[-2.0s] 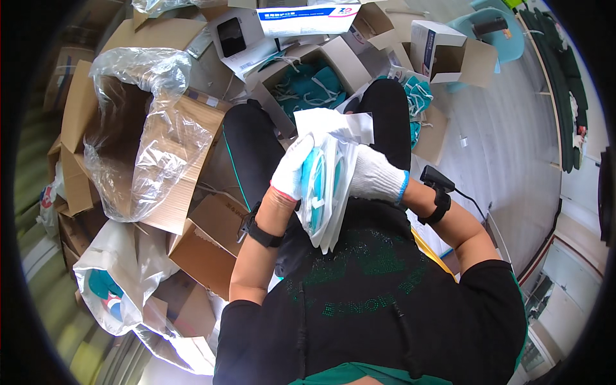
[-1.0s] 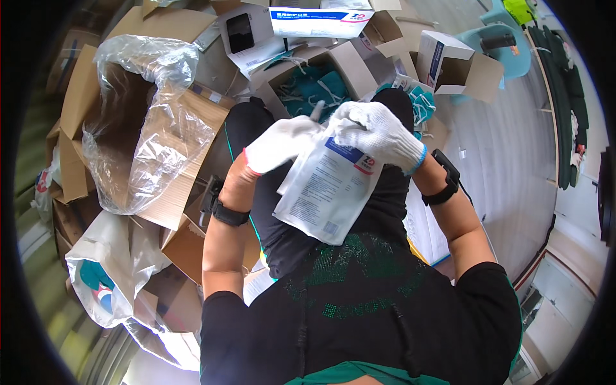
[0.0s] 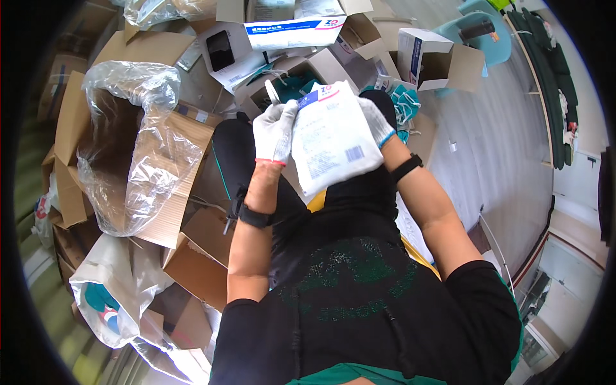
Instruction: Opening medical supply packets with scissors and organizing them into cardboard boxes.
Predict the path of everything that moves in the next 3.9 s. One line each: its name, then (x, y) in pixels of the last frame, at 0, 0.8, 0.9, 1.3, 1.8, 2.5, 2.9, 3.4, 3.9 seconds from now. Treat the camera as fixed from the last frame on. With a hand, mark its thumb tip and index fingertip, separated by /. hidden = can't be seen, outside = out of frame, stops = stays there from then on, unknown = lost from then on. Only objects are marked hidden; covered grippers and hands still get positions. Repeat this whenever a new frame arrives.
bunch of white mask packets: (332, 137) (302, 98) (308, 96) (313, 110) (300, 88) (313, 97) (313, 100) (315, 99) (322, 101)
black-handled scissors: (272, 94) (235, 97) (233, 97) (226, 111) (204, 116) (282, 89) (287, 83) (276, 79) (253, 68)
left hand: (296, 103)/(299, 110) (254, 88)/(255, 100) (250, 93)/(252, 104) (236, 102)/(245, 102) (218, 106)/(227, 105) (311, 119)/(293, 86) (295, 97)/(296, 92) (292, 95)/(292, 89) (247, 83)/(249, 68)
right hand: (352, 90)/(333, 94) (319, 111)/(328, 117) (320, 98)/(326, 108) (322, 97)/(325, 108) (334, 75)/(335, 82) (343, 79)/(353, 97) (339, 76)/(336, 86) (343, 85)/(349, 74) (340, 90)/(344, 89)

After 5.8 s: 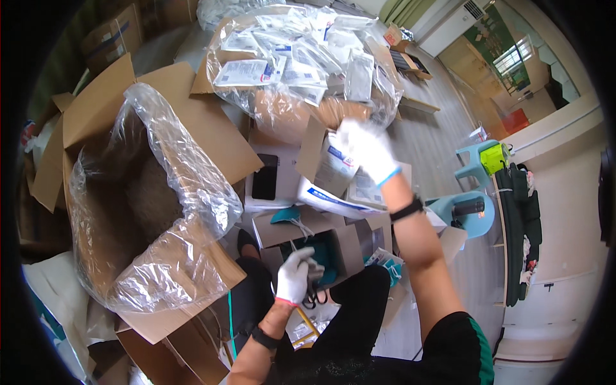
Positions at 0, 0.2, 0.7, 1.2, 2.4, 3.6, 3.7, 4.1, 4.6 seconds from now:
black-handled scissors: (310, 287) (314, 249) (377, 261) (378, 274) (336, 306) (307, 288) (322, 285) (308, 330) (306, 332)
bunch of white mask packets: (337, 166) (337, 166) (337, 166) (324, 167) (282, 324) (268, 301) (266, 295) stops
left hand: (305, 264)/(312, 251) (307, 241)/(307, 222) (365, 221)/(363, 203) (333, 162)/(313, 140) (310, 345)/(327, 334) (276, 310)/(270, 303) (274, 305)/(263, 302) (268, 301)/(265, 301) (270, 303)/(268, 300)
right hand: (350, 132)/(343, 130) (328, 247)/(322, 243) (377, 266)/(359, 261) (375, 280)/(368, 280) (322, 311)/(313, 298) (305, 296)/(301, 293) (314, 297)/(307, 294) (309, 349)/(309, 344) (303, 336)/(304, 339)

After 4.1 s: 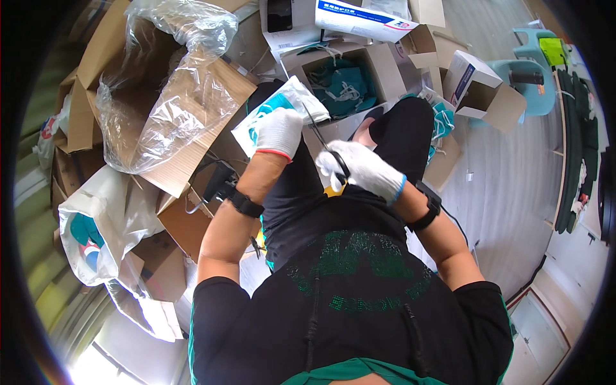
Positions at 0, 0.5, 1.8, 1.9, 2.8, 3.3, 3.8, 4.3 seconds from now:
black-handled scissors: (325, 146) (322, 147) (381, 3) (380, 3) (374, 1) stops
bunch of white mask packets: (281, 114) (281, 113) (276, 97) (276, 96) (385, 171) (385, 128) (364, 92) (348, 93)
left hand: (287, 124)/(284, 125) (288, 124)/(287, 123) (272, 116)/(273, 114) (270, 114)/(273, 111) (397, 143)/(388, 150) (358, 91)/(363, 106) (342, 77)/(337, 91) (312, 82)/(297, 86)
right hand: (329, 175)/(329, 168) (321, 155)/(323, 162) (386, 5)/outside (346, 25)/outside (393, 99)/(390, 109) (433, 91)/(408, 90) (389, 95)/(389, 112) (371, 89)/(375, 105)

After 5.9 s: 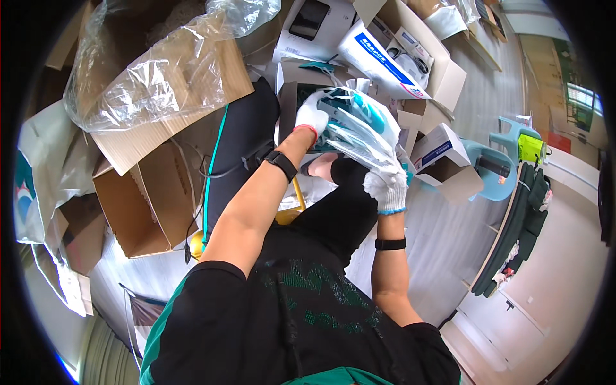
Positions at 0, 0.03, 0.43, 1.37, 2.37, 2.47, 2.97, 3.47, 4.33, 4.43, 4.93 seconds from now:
bunch of white mask packets: (361, 130) (361, 130) (372, 144) (414, 156) (366, 188) (361, 188) (369, 188) (367, 125) (496, 66) (478, 62) (437, 50)
teal face mask: (317, 66) (317, 66) (317, 66) (317, 66) (317, 66) (314, 67) (363, 91) (359, 98) (351, 111) (351, 111) hidden
left hand: (324, 108)/(320, 94) (326, 112)/(320, 90) (343, 100)/(341, 98) (369, 140)/(378, 121) (344, 91)/(335, 79) (347, 90)/(340, 67) (354, 104)/(358, 104) (343, 108)/(353, 105) outside outside outside
right hand: (399, 157)/(383, 149) (400, 159)/(384, 151) (399, 168)/(388, 157) (402, 188)/(410, 169) (390, 210)/(383, 211) (388, 211)/(380, 211) (390, 207)/(388, 208) (389, 158)/(389, 148) (491, 80)/(497, 79) (481, 72)/(482, 73) (440, 50)/(434, 55)

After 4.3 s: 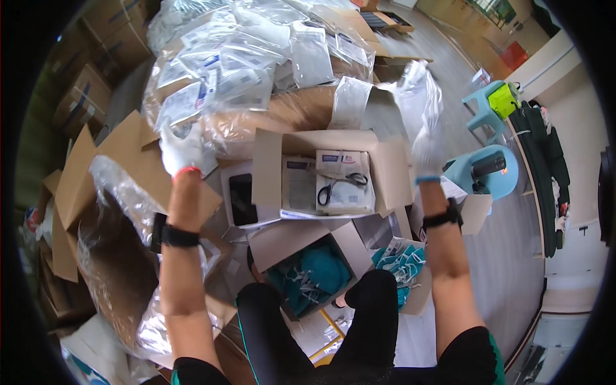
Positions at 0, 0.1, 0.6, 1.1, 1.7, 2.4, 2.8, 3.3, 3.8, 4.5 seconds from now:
bunch of white mask packets: (419, 101) (403, 104) (364, 119) (353, 117) hidden hidden hidden hidden hidden hidden
empty white packet: (350, 102) (350, 102) (350, 102) (316, 102) (260, 52) hidden hidden hidden hidden hidden
empty white packet: (181, 104) (181, 104) (181, 104) (181, 104) (190, 110) (201, 116) (203, 60) (238, 74) hidden hidden
left hand: (201, 126)/(167, 119) (187, 128)/(164, 104) (196, 126)/(200, 114) (306, 99)/(300, 96) (242, 66)/(235, 55) (189, 122)/(180, 107) (192, 65)/(194, 70) (215, 72)/(196, 74) (286, 158)/(283, 154) (325, 181)/(323, 189)
right hand: (424, 123)/(429, 114) (411, 114)/(414, 111) (366, 118)/(366, 126) (353, 127)/(352, 128) (283, 44)/(280, 21) (266, 116)/(272, 108) (267, 115)/(276, 110) (279, 55)/(282, 52) (346, 183)/(354, 174) (351, 191)/(350, 179)

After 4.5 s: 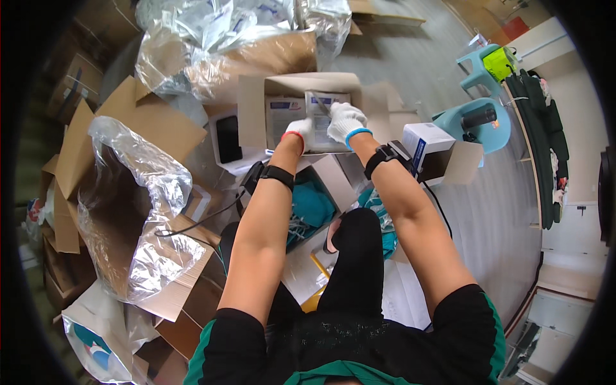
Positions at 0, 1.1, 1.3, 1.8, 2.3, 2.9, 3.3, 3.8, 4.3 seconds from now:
black-handled scissors: (332, 109) (391, 142) (379, 138) (422, 158) (433, 251) (398, 276) (386, 285) (403, 292) (405, 287)
bunch of white mask packets: (325, 120) (331, 120) (336, 117) (358, 122) (345, 265) (338, 291) (360, 293) (371, 302) (348, 296)
left hand: (314, 120)/(314, 129) (318, 98)/(309, 97) (331, 96)/(326, 95) (376, 157)/(393, 140) (315, 256)/(309, 219) (313, 275)/(304, 261) (358, 296)/(351, 285) (371, 300)/(356, 286) (353, 285)/(346, 275)
right hand: (338, 125)/(337, 115) (380, 143)/(383, 137) (367, 142)/(370, 134) (440, 138)/(404, 139) (392, 251)/(388, 243) (373, 278)/(371, 269) (373, 282)/(371, 276) (381, 287)/(383, 283) (398, 272)/(389, 271)

